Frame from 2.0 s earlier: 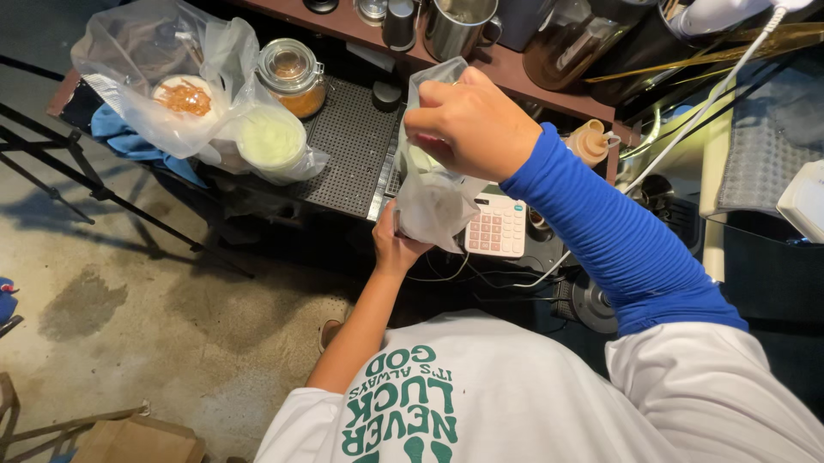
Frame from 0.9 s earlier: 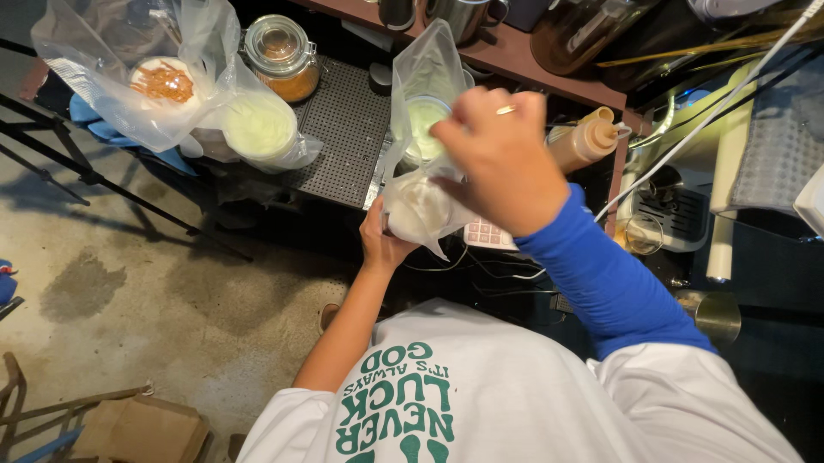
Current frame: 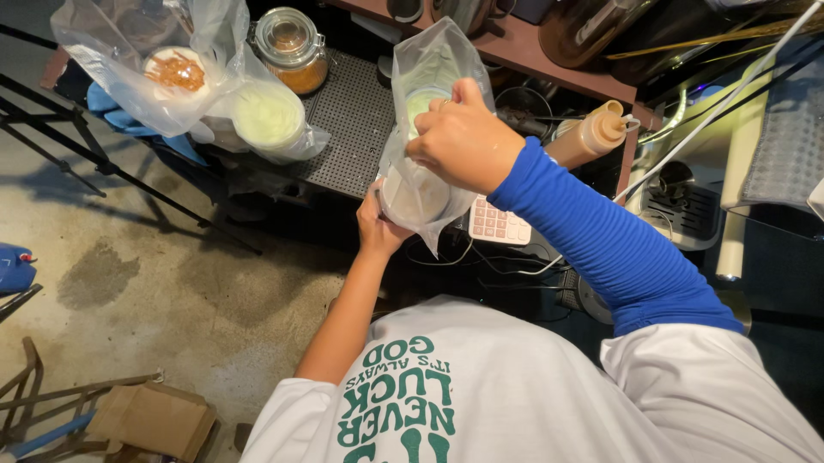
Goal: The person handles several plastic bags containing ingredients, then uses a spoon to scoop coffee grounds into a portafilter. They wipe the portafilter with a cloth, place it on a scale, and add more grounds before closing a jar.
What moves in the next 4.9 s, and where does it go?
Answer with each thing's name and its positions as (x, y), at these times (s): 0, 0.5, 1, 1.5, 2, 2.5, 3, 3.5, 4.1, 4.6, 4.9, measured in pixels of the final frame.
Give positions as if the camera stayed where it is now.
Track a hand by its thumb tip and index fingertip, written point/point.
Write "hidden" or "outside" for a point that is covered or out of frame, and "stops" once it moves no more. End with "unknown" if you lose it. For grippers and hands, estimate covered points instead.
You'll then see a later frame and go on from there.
plastic bag with green and white drinks: (418, 161) (423, 145) (394, 133) (361, 116) (361, 123) (341, 113) (340, 89) (362, 122) (349, 127) (351, 133) (364, 102)
wrapped black straws: hidden hidden hidden (320, 176) (318, 201) (302, 95) (507, 73) (361, 71) hidden hidden hidden
left hand: (427, 213)/(390, 175) (420, 210)/(381, 172) (395, 195)/(353, 164) (369, 185)/(325, 152) (357, 211)/(316, 191) (318, 157)/(288, 110) (358, 112)/(332, 50) (311, 63)/(295, 15) (304, 54)/(291, 8) (310, 47)/outside (437, 41)/(442, 30)
right hand: (417, 162)/(426, 162) (428, 33)/(433, 12) outside outside (414, 200)/(388, 173) (366, 141)/(352, 122) (490, 43)/(490, 37) (350, 62)/(344, 51) (348, 93)/(320, 59) (346, 92)/(320, 40) (592, 158)/(588, 129)

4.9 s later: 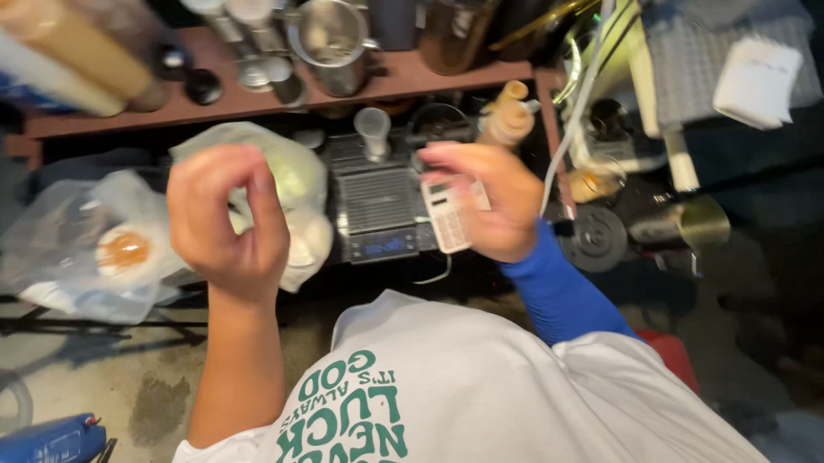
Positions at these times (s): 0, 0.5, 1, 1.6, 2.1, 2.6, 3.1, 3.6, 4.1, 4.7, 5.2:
plastic bag with green and white drinks: (290, 199) (290, 199) (290, 199) (290, 199) (290, 199) (290, 199) (290, 199) (300, 190) (302, 188) (289, 178) (299, 180)
plastic bag with caramel and green drinks: (116, 244) (116, 244) (116, 244) (116, 244) (116, 244) (116, 244) (116, 244) (116, 244) (116, 244) (116, 244) (178, 226)
clear plastic cup: hidden hidden outside outside outside (718, 136) (334, 190) (255, 216) stops
left hand: (262, 163)/(255, 159) (555, 164)/(546, 181) (744, 188)/(755, 174) (772, 187)/(797, 155) (554, 210)/(589, 230) (470, 304)/(459, 279) (315, 331)/(314, 303) (307, 292)/(271, 258) (247, 281)/(200, 267) (136, 328)/(91, 313) (108, 285)/(150, 250)
right hand: (460, 179)/(444, 156) (751, 265)/(752, 260) (707, 279)/(758, 206) (655, 259)/(695, 210) unknown

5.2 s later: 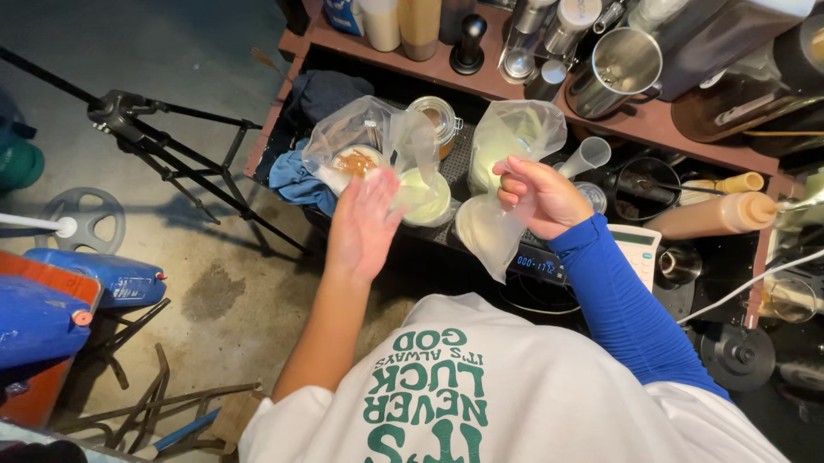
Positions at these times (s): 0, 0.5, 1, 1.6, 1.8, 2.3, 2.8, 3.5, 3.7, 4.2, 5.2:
plastic bag with green and white drinks: (502, 177) (497, 181) (497, 169) (522, 185) (584, 213) (726, 429) outside outside outside outside outside
plastic bag with caramel and green drinks: (380, 161) (379, 156) (371, 159) (365, 180) (381, 185) (476, 222) (659, 376) (774, 384) (812, 381) outside outside
left hand: (348, 184)/(379, 172) (360, 122)/(392, 116) (354, 135)/(373, 132) (375, 153)/(402, 159) (398, 184)/(423, 185) (499, 244)/(512, 253) (809, 457)/(787, 458) outside outside outside outside
right hand: (515, 160)/(500, 172) (510, 163)/(492, 174) (504, 155)/(495, 168) (561, 178)/(563, 187) (672, 239)/(667, 242) outside outside outside outside outside outside

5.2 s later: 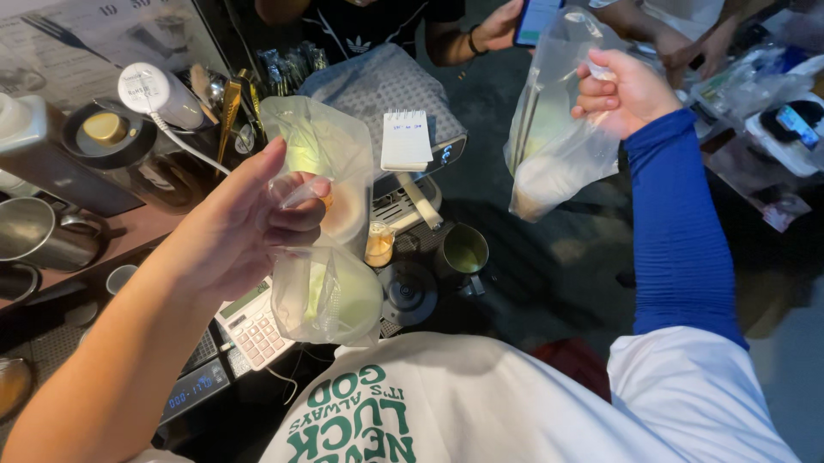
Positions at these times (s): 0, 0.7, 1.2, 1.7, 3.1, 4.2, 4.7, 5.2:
plastic bag with green and white drinks: (560, 122) (500, 115) (472, 84) (458, 57) hidden hidden hidden hidden
plastic bag with caramel and green drinks: (322, 225) (341, 212) (345, 202) (339, 198) (500, 72) (500, 98) (482, 73) hidden
wrapped black straws: (524, 126) (479, 106) (451, 66) (443, 40) hidden hidden hidden hidden
left hand: (268, 145)/(322, 201) (284, 140)/(328, 188) (282, 135)/(330, 181) (279, 131)/(317, 177) outside outside/(498, 14) outside (197, 385)/(190, 381)
right hand: (595, 55)/(587, 75) (508, 56)/(508, 63) (479, 8)/(482, 18) outside outside (526, 54)/(534, 56) (494, 43)/(501, 43) (407, 198)/(400, 170)

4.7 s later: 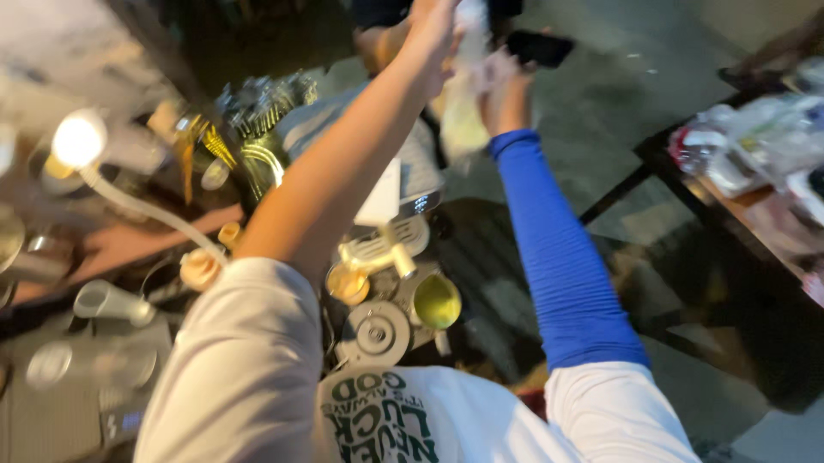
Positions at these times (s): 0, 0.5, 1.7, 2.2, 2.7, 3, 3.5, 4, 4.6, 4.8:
clear plastic cup: (77, 364) (77, 364) outside hidden hidden hidden hidden hidden hidden hidden
pink and white calculator: (196, 357) (196, 357) (196, 357) (196, 357) (196, 357) (196, 357) (196, 324) (18, 390) outside outside
small spiral notepad: (382, 195) (382, 195) (382, 195) (382, 195) (382, 195) (382, 195) (382, 195) (380, 146) (286, 266) (322, 294)
left hand: outside/(464, 18) (106, 433)/(102, 426) outside (124, 360)/(103, 373) (146, 306)/(143, 305) (146, 334)/(143, 331) (172, 311)/(178, 316) outside (268, 292)/(293, 247) (310, 295)/(334, 279)
right hand: (478, 71)/(486, 72) (323, 270)/(315, 238) outside unknown

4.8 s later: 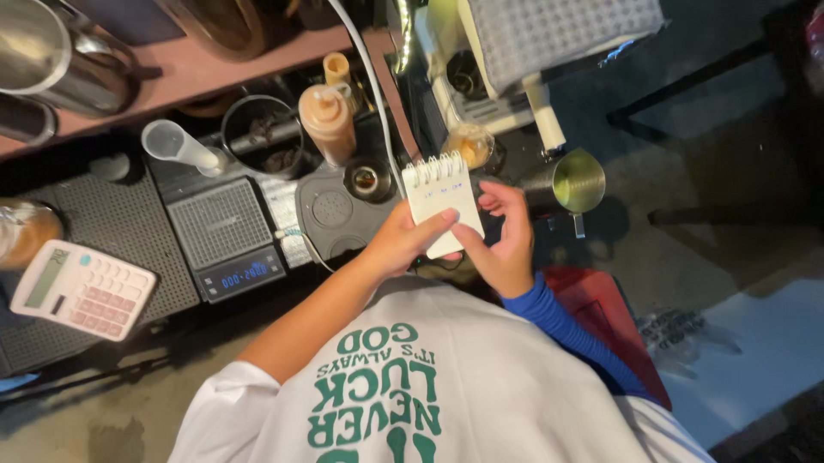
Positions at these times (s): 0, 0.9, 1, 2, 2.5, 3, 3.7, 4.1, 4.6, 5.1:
small spiral notepad: (443, 206) (458, 226) (458, 224) (323, 231) (315, 212) stops
small glass of espresso: (469, 147) (469, 147) (469, 147) (469, 147) (469, 147) (469, 147) (469, 147) (462, 163) (261, 245) (80, 197)
left hand: (449, 209)/(461, 191) (457, 243)/(447, 200) (455, 245)/(433, 192) (335, 247)/(335, 243) (306, 267)/(294, 255) (288, 266)/(291, 278) (323, 259)/(307, 237) (338, 267)/(334, 241) (279, 265)/(236, 217) (130, 197)/(27, 191)
right hand: (455, 225)/(480, 188) (480, 200)/(467, 182) (481, 193)/(468, 181) (472, 188)/(463, 178) (496, 195)/(490, 184) (456, 194)/(449, 185) (469, 184)/(492, 150) (450, 188)/(475, 135) (274, 296)/(261, 211) (426, 298)/(428, 261)

